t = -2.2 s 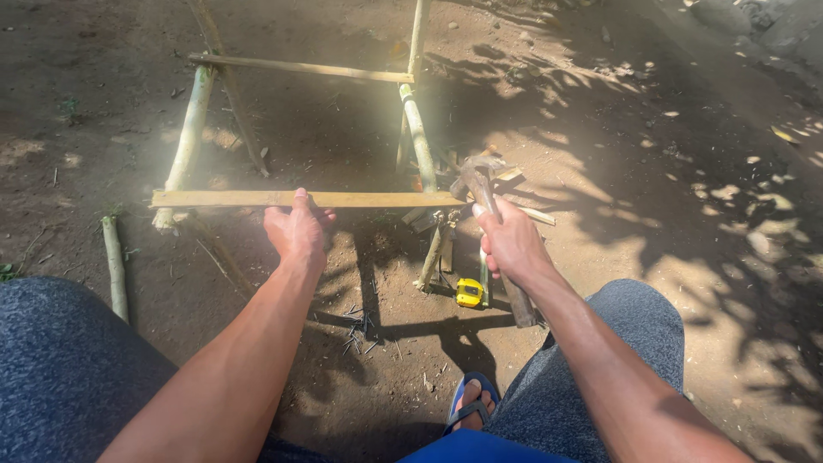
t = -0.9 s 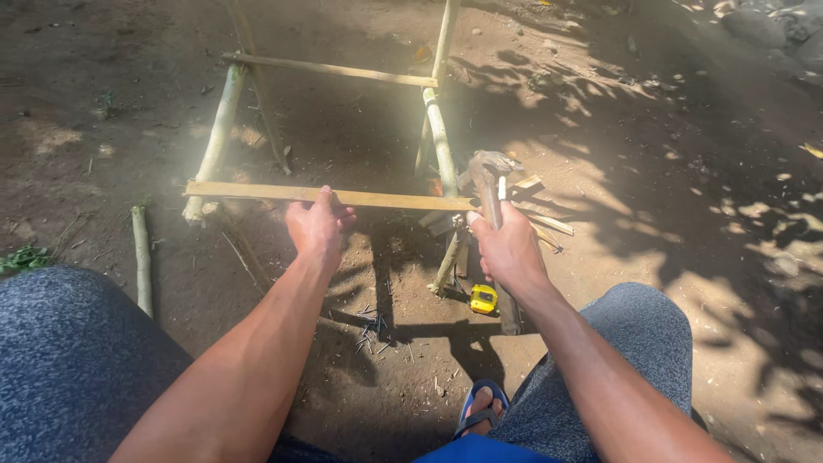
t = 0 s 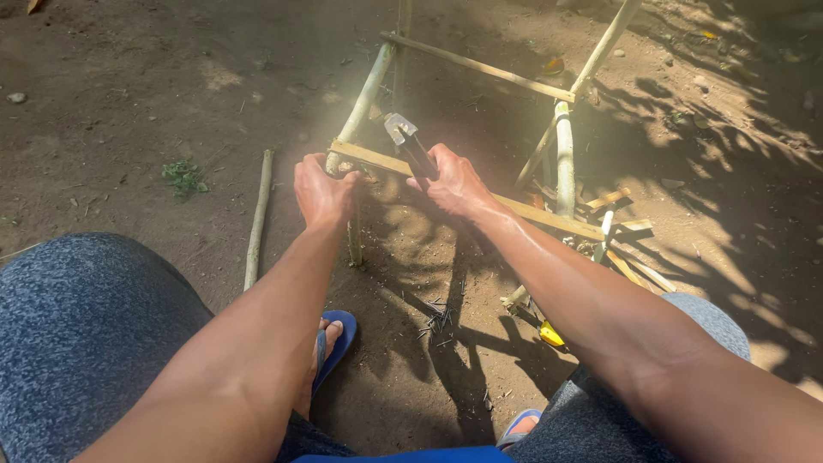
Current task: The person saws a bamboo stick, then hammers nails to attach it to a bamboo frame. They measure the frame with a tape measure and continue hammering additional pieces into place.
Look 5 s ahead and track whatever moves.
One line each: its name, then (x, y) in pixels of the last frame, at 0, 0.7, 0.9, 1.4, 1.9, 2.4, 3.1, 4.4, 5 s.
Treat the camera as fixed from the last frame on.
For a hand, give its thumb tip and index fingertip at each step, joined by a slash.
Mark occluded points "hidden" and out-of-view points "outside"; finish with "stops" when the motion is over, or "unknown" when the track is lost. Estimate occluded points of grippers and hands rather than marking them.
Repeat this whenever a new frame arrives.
claw hammer: (427, 170) (423, 174) (421, 174) (420, 178) (385, 156) (379, 163) (372, 140) (376, 162) (399, 164)
left hand: (356, 176)/(321, 159) (347, 184)/(324, 168) (328, 185)/(323, 167) (323, 160)/(332, 178) (312, 167)/(330, 182) (325, 166)/(321, 170) (345, 199)/(318, 189) (350, 193)/(322, 182) (308, 170)/(335, 187)
right hand: (406, 181)/(426, 165) (405, 192)/(424, 173) (404, 192)/(422, 171) (402, 196)/(420, 177) (358, 155)/(381, 184) (349, 157)/(368, 170) (347, 139)/(360, 138) (347, 158)/(365, 164) (383, 196)/(407, 160)

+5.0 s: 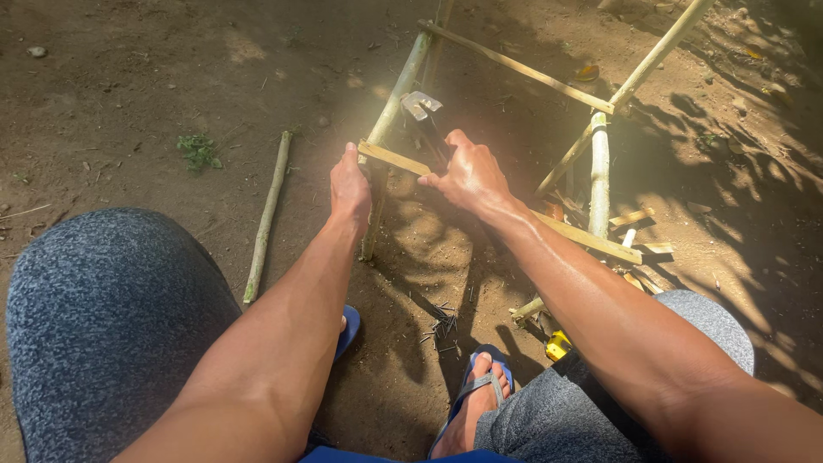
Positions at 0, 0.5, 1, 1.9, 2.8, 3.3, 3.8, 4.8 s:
claw hammer: (441, 150) (441, 150) (439, 151) (435, 157) (408, 148) (412, 147) (411, 113) (447, 165)
left hand: (346, 146)/(370, 167) (353, 143)/(370, 168) (355, 142)/(370, 151) (357, 144)/(365, 155) (391, 162)/(372, 152) (391, 154)/(374, 152) (395, 157)/(391, 164) (397, 157)/(391, 162)
right hand: (420, 182)/(449, 148) (419, 182)/(450, 143) (418, 182)/(448, 144) (416, 185)/(444, 161) (381, 136)/(416, 132) (386, 136)/(413, 135) (372, 103)/(363, 87) (427, 153)/(454, 170)

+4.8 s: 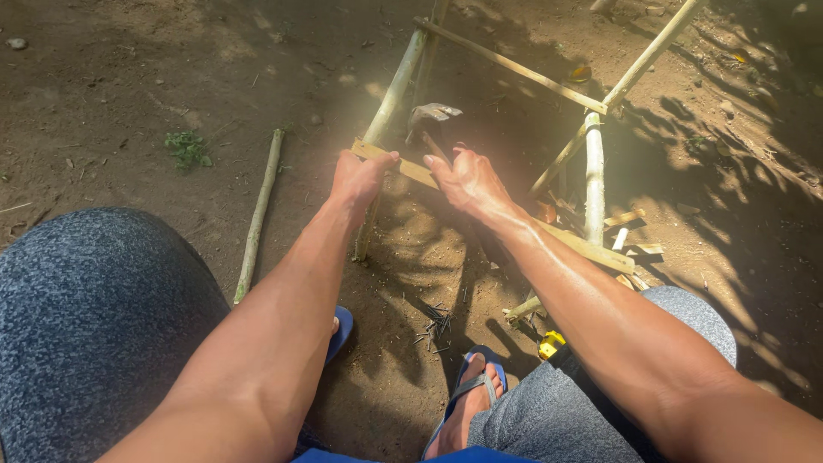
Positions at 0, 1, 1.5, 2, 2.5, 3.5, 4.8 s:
claw hammer: (446, 165) (416, 133) (420, 96) (426, 99) (423, 106) (523, 185) (680, 310)
wide flat bamboo slat: (491, 206) (479, 211) (478, 207) (480, 198) (478, 197) (501, 192) (505, 197)
left hand: (396, 155)/(390, 161) (391, 160)/(370, 160) (391, 160)/(381, 164) (392, 158)/(374, 159) (391, 162)/(391, 165) (473, 165)/(471, 116) (636, 281)/(644, 249)
right hand: (427, 152)/(453, 170) (392, 125)/(419, 123) (412, 95)/(426, 92) (411, 120)/(394, 80) (402, 115)/(391, 103) (502, 177)/(532, 166) (668, 292)/(676, 284)

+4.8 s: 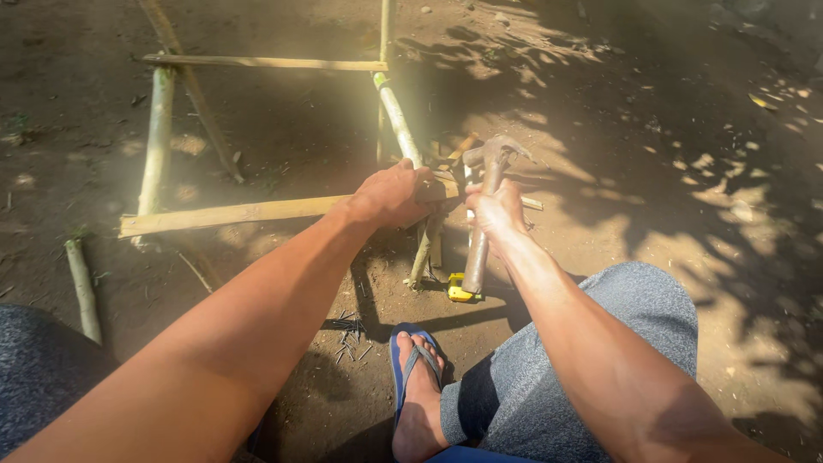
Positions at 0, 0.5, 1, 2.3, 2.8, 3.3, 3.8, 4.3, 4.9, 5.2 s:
claw hammer: (486, 208) (477, 209) (473, 210) (506, 186) (503, 188) (502, 205) (430, 265) (373, 308) (387, 318) (406, 315)
left hand: (438, 210)/(432, 180) (423, 198)/(431, 191) (417, 198)/(428, 197) (433, 203)/(436, 170) (438, 200)/(436, 177) (420, 200)/(412, 171) (307, 223)/(300, 205) (296, 252)/(295, 249) (306, 299)/(302, 292) (313, 301)/(313, 300)
right hand: (469, 201)/(474, 190) (453, 209)/(466, 193) (452, 211)/(465, 200) (477, 175)/(485, 187) (477, 177)/(483, 180) (465, 185)/(475, 199) (403, 240)/(412, 226) (363, 266)/(383, 258) (371, 296)/(386, 293) (388, 295)/(404, 300)

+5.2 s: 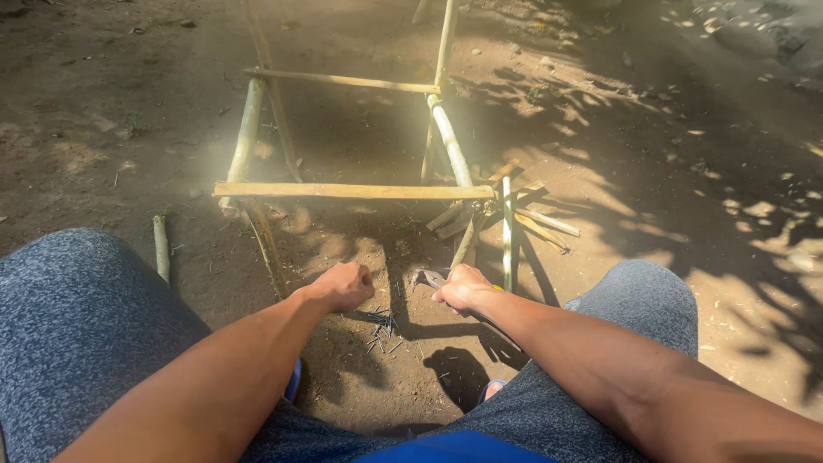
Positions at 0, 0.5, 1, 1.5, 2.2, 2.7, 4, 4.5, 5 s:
claw hammer: (460, 300) (446, 294) (444, 276) (468, 255) (458, 268) (443, 303) stops
left hand: (368, 290)/(367, 292) (371, 316)/(368, 317) (383, 291)/(380, 292) (380, 273)/(374, 266) (361, 293)/(360, 300) (371, 311)/(369, 316) (388, 324)/(387, 327) (390, 314)/(394, 314) (400, 301)/(396, 304)
right hand: (435, 295)/(449, 302) (419, 321)/(429, 306) (433, 312)/(419, 300) (418, 272)/(418, 278) (424, 296)/(426, 298) (409, 301)/(401, 297) (405, 304)/(406, 300) (401, 293)/(400, 292) (399, 289)/(397, 290)

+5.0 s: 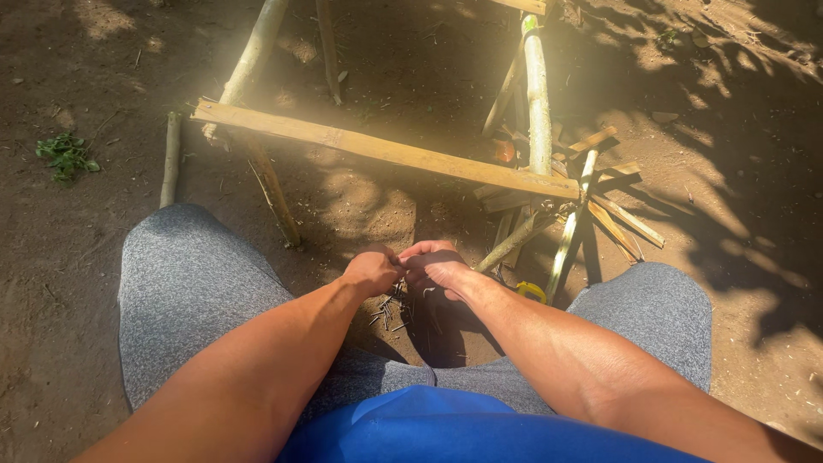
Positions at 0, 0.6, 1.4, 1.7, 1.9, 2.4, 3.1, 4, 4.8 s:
claw hammer: (444, 315) (444, 315) (448, 309) (454, 305) (460, 288) (454, 298) (453, 294) (454, 304) (454, 304)
short pale green stick: (571, 225) (571, 225) (571, 225) (571, 225) (571, 225) (571, 225) (571, 225) (566, 227) (583, 206)
left hand: (403, 274)/(398, 274) (400, 272)/(397, 259) (402, 264)/(402, 260) (400, 244)/(394, 246) (400, 238)/(393, 241) (392, 240)/(384, 243) (385, 256)/(390, 251) (404, 255)/(408, 254) (434, 251)/(432, 250)
right hand: (402, 262)/(402, 261) (413, 267)/(415, 270) (439, 307)/(449, 303) (424, 289)/(434, 302) (422, 284)/(430, 291) (424, 281)/(436, 293) (447, 299)/(440, 266) (527, 271)/(526, 280) (569, 224)/(562, 236)

